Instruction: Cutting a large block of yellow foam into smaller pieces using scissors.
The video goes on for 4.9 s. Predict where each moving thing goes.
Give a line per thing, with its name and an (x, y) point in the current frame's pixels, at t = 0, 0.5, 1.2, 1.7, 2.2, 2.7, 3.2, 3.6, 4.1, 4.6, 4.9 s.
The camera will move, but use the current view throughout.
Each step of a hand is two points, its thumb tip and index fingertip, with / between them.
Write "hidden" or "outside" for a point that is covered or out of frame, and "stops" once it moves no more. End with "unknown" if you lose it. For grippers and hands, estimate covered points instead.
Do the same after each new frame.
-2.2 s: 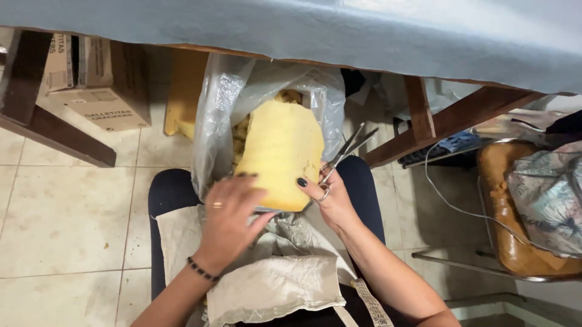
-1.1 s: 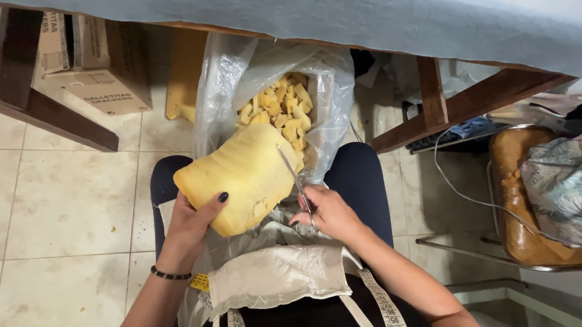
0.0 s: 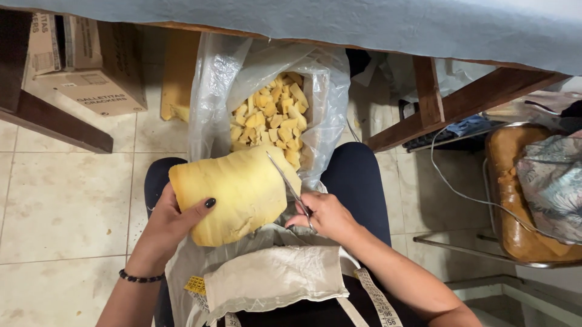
metal scissors: (294, 192) (292, 198) (301, 193) (309, 178) (295, 156) (300, 161) (292, 159) (292, 167) (296, 163) (289, 159) (299, 160)
long yellow foam strip: hidden hidden (289, 184) (261, 113) (272, 136) (253, 131) (264, 142) (267, 139) (259, 134) (269, 140) hidden
left hand: (219, 201)/(201, 178) (214, 210)/(196, 182) (280, 170)/(291, 166) (256, 127)/(245, 115) (264, 138)/(267, 129) (247, 136)/(247, 120) (263, 144)/(266, 131) (266, 141)/(262, 128) (256, 136)/(254, 124) (269, 142)/(269, 135) (272, 120)/(261, 81)
right hand: (288, 224)/(304, 215) (284, 225)/(298, 200) (291, 206)/(304, 192) (306, 205)/(311, 201) (288, 185)/(296, 182) (295, 180)/(297, 187) (284, 187)/(297, 189) (284, 192)/(291, 190) (290, 189)/(293, 190) (283, 188)/(294, 190) (297, 183)/(296, 190)

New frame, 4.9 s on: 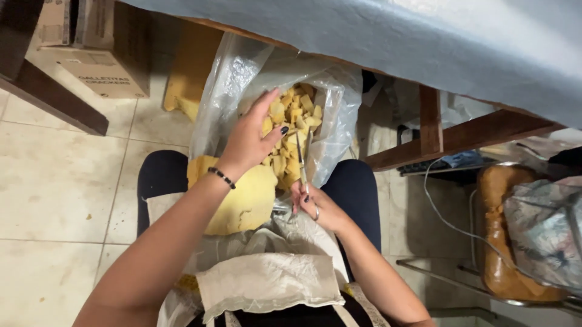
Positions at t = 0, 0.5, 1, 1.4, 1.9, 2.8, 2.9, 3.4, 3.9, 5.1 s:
large yellow foam block: (235, 196) (237, 209) (233, 214) (235, 218) (237, 220) (242, 207) (242, 207) (242, 207) (242, 207) (244, 193)
metal scissors: (303, 171) (314, 219) (285, 210) (283, 210) (281, 209) (286, 203) (291, 198) (299, 183) (288, 169) (339, 198)
short yellow foam strip: hidden hidden hidden hidden (259, 194) (271, 185) (279, 169) (287, 140) (290, 143) hidden
left hand: (283, 128)/(278, 88) (259, 201)/(249, 175) (254, 204)/(248, 178) (253, 194)/(254, 179) (256, 199)/(254, 185) (271, 187)/(276, 187) (284, 172)/(290, 164) (277, 140)/(272, 129) (281, 151)/(276, 139) (228, 193)/(214, 170)
right hand: (298, 194)/(295, 200) (299, 239)/(311, 215) (284, 248)/(300, 222) (285, 244)/(302, 232) (283, 241)/(301, 224) (287, 227)/(303, 213) (293, 227)/(308, 214) (293, 212)/(290, 207) (277, 197)/(289, 199) (316, 228)/(317, 211)

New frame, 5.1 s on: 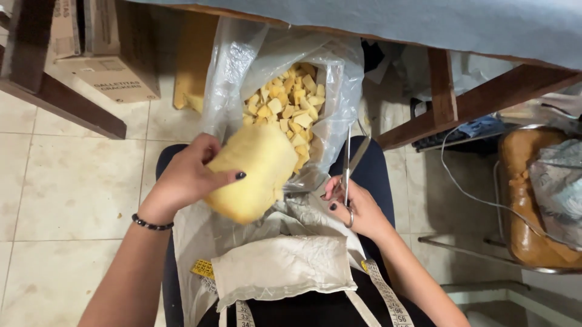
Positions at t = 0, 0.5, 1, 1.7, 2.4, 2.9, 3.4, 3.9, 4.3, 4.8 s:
large yellow foam block: (249, 173) (248, 147) (233, 166) (226, 162) (233, 165) (236, 165) (237, 163) (220, 157) (223, 160) (228, 158)
metal scissors: (346, 173) (320, 180) (295, 173) (295, 171) (301, 168) (296, 165) (302, 158) (304, 182) (292, 176) (291, 178)
left hand: (236, 176)/(221, 156) (249, 161)/(232, 143) (253, 195)/(243, 168) (248, 186)/(243, 171) (254, 187)/(249, 176) (254, 187)/(250, 177) (254, 186)/(248, 175) (240, 173)/(233, 158) (247, 181)/(241, 163) (247, 181)/(238, 160)
right hand: (325, 204)/(326, 188) (310, 223)/(321, 200) (291, 210)/(310, 186) (291, 204)/(307, 196) (301, 205)/(315, 179) (292, 196)/(309, 180) (299, 189)/(309, 188) (305, 212)/(307, 205) (287, 211)/(298, 200) (284, 213)/(298, 207)

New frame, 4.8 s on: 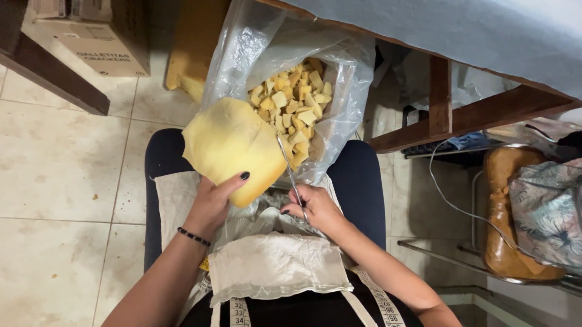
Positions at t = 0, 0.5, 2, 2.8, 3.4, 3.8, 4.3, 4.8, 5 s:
large yellow foam block: (235, 150) (238, 157) (242, 158) (237, 152) (251, 156) (268, 153) (262, 159) (241, 146) (245, 148)
metal scissors: (291, 175) (291, 175) (295, 185) (291, 173) (328, 161) (337, 150) (337, 146) (314, 182) (300, 174)
left hand: (249, 175)/(240, 152) (255, 182)/(243, 155) (256, 183)/(240, 155) (248, 176)/(235, 152) (256, 184)/(244, 159) (254, 162)/(274, 152) (271, 207)/(269, 200) (262, 173)/(261, 170) (263, 173)/(261, 169)
right hand: (282, 210)/(295, 205) (281, 209)/(294, 200) (282, 218)/(290, 194) (281, 207)/(295, 206) (311, 192)/(305, 175) (303, 163)/(308, 165) (303, 164)/(310, 164) (298, 205)/(305, 190) (286, 207)/(297, 187)

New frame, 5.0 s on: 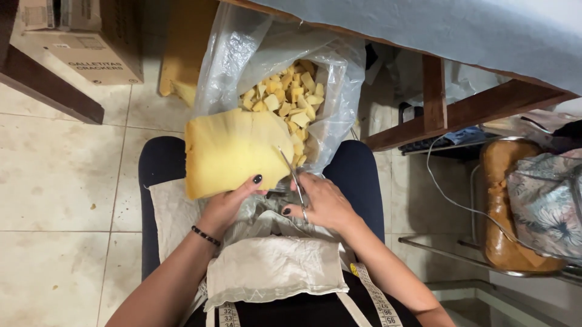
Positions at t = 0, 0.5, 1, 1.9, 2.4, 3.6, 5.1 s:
metal scissors: (295, 176) (289, 170) (291, 171) (299, 167) (288, 167) (309, 165) (293, 163)
left hand: (258, 177)/(256, 173) (260, 175)/(261, 169) (254, 180)/(252, 163) (252, 178)/(247, 165) (246, 184)/(243, 182) (252, 184)/(248, 164) (253, 184)/(250, 161)
right hand: (282, 210)/(293, 190) (273, 199)/(287, 196) (276, 195)/(289, 190) (289, 195)/(294, 189) (280, 206)/(291, 192) (299, 201)/(303, 191) (286, 202)/(300, 193)

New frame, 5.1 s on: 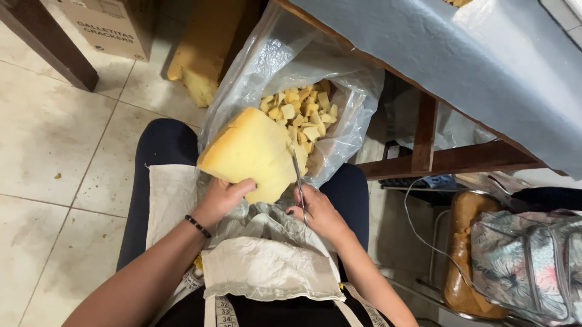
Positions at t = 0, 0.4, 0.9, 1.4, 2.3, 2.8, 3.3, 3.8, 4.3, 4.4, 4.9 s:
large yellow foam block: (249, 155) (250, 157) (242, 148) (248, 153) (243, 149) (242, 150) (237, 145) (241, 150) (242, 152) (247, 159) (246, 154)
metal scissors: (297, 173) (297, 176) (304, 177) (297, 189) (301, 184) (289, 178) (294, 173) (286, 182) (285, 188) (287, 183) (287, 173)
left hand: (256, 185)/(257, 162) (257, 184)/(259, 163) (251, 181)/(255, 160) (255, 186)/(260, 171) (257, 178)/(256, 164) (259, 181)/(259, 185) (254, 175)/(252, 178) (259, 179)/(255, 187) (257, 181)/(256, 189) (263, 190)/(261, 200) (263, 177)/(258, 183)
right hand: (284, 209)/(298, 202) (284, 205)/(298, 202) (294, 198)/(293, 199) (286, 219)/(283, 202) (292, 219)/(292, 208) (275, 210)/(295, 201) (281, 204)/(292, 206) (274, 217)/(281, 206) (269, 213)/(279, 211) (271, 212)/(279, 207) (273, 198)/(279, 205)

